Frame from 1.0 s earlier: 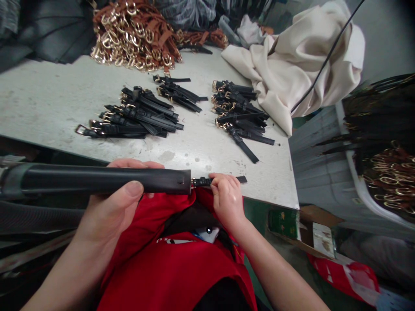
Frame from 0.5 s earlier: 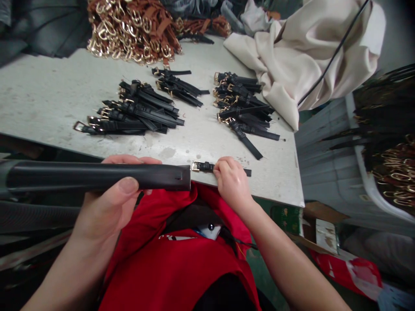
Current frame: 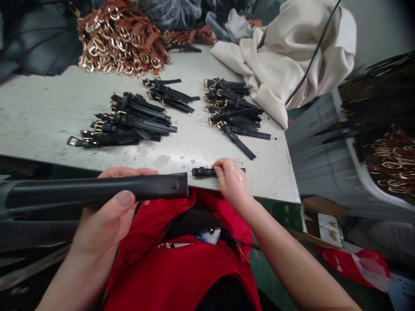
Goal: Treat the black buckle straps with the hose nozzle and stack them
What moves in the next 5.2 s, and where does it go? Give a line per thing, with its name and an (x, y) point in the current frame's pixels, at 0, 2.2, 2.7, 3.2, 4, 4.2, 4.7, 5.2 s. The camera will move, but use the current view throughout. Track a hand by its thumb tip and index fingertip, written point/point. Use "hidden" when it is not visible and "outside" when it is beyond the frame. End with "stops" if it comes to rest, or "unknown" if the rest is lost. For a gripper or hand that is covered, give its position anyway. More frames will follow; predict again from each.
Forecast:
black hose nozzle with grey ribbed hose: (101, 190) hidden (106, 182) (103, 178) (140, 172) (153, 164) (160, 149) (153, 161)
right hand: (218, 168)/(213, 168) (207, 163)/(203, 155) (201, 172)/(202, 161) (207, 166)/(202, 159) (215, 174)/(211, 171) stops

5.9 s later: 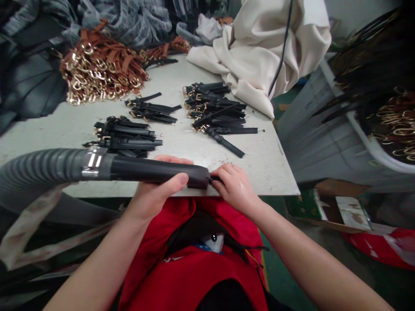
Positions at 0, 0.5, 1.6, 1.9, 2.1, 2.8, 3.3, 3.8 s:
black hose nozzle with grey ribbed hose: (159, 172) (166, 165) (143, 166) (143, 166) (109, 181) (148, 177) (137, 175) (159, 173)
black strap with gold buckle: (216, 179) (217, 176) (209, 174) (209, 173) (212, 174) (211, 177) (208, 178) (217, 178)
left hand: (188, 178)/(182, 168) (190, 167)/(183, 159) (176, 164)/(172, 158) (167, 163)/(162, 157) (142, 178)/(139, 167) (171, 178)/(166, 168) (173, 172)/(169, 164) (179, 174)/(174, 165)

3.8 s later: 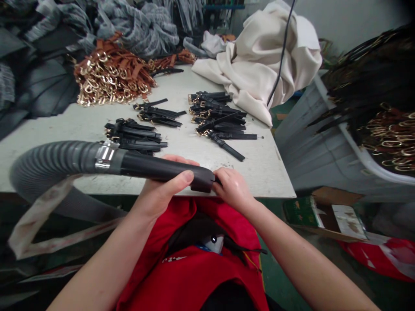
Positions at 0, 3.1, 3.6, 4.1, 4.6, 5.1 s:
black hose nozzle with grey ribbed hose: (167, 171) hidden hidden (70, 233) (76, 215) (69, 214)
black strap with gold buckle: hidden (161, 124) (155, 126) (183, 155) (191, 175) (197, 177)
right hand: (211, 182)/(209, 181) (160, 128)/(161, 123) (153, 124)/(155, 125) (180, 156)/(178, 156) (184, 183)/(177, 172) (175, 183)/(173, 175)

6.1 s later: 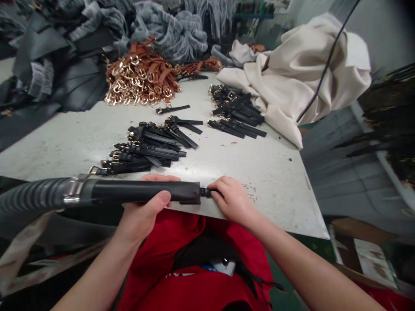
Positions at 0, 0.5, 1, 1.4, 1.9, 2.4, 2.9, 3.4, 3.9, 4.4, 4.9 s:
black hose nozzle with grey ribbed hose: (145, 192) (174, 184) (128, 194) (152, 191) (147, 191) (138, 180) (150, 194) (176, 180) (171, 179) (145, 192) (158, 190)
black strap with gold buckle: (215, 192) (219, 186) (214, 189) (215, 191) (216, 190) (219, 190) (218, 189) (223, 191) (224, 192) (223, 192) (226, 194)
left hand: (176, 188)/(172, 182) (195, 190)/(189, 179) (154, 192)/(152, 181) (167, 189)/(167, 181) (168, 189)/(164, 181) (147, 175)/(148, 169) (168, 191)/(165, 182) (200, 186)/(193, 175) (200, 181)/(192, 172) (165, 190)/(161, 181) (178, 188)/(173, 181)
right hand: (213, 191)/(208, 190) (216, 189)/(210, 180) (217, 189)/(210, 185) (213, 193)/(206, 189) (213, 192)/(207, 190) (213, 192)/(209, 185) (214, 192)/(210, 184) (217, 194)/(211, 180) (218, 195)/(211, 175) (218, 195)/(210, 188) (219, 194)/(213, 189)

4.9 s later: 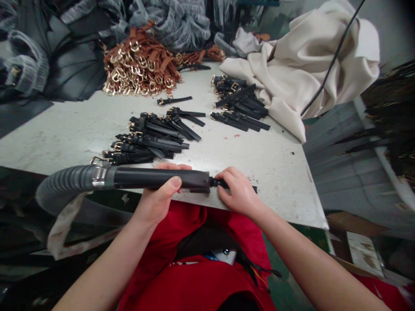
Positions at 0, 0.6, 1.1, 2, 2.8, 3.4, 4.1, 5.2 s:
black hose nozzle with grey ribbed hose: (161, 180) (143, 190) (173, 174) (183, 166) (196, 160) (192, 162) (143, 189) (129, 193)
black strap with gold buckle: (228, 186) (226, 183) (230, 186) (232, 185) (237, 185) (232, 184) (227, 184) (225, 195)
left hand: (182, 178)/(176, 172) (160, 186)/(156, 178) (205, 174)/(200, 166) (209, 172)/(202, 162) (223, 168)/(215, 159) (223, 170)/(213, 159) (161, 186)/(162, 175) (122, 185)/(137, 175)
right hand: (220, 186)/(214, 181) (220, 184)/(216, 180) (226, 188)/(221, 182) (227, 187)/(224, 182) (232, 188)/(227, 183) (230, 187)/(226, 182) (219, 184)/(219, 175) (219, 199)/(214, 178)

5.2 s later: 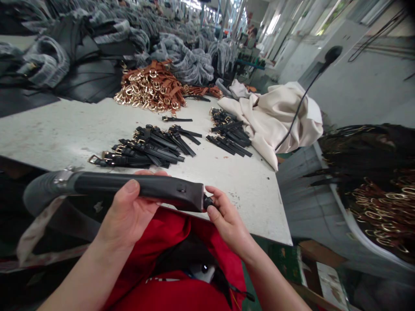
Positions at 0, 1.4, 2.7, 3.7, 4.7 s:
black hose nozzle with grey ribbed hose: (139, 187) (121, 197) (116, 203) (123, 206) (146, 192)
black strap with gold buckle: (213, 205) (214, 224) (207, 229) (206, 230) (193, 209)
left hand: (138, 178)/(147, 174) (130, 192)/(142, 183) (128, 199)/(140, 186) (135, 203)/(146, 191) (153, 179)/(156, 175)
right hand: (207, 207)/(205, 189) (206, 200)/(203, 199) (201, 213)/(198, 211) (205, 203)/(201, 205) (185, 204)/(190, 201)

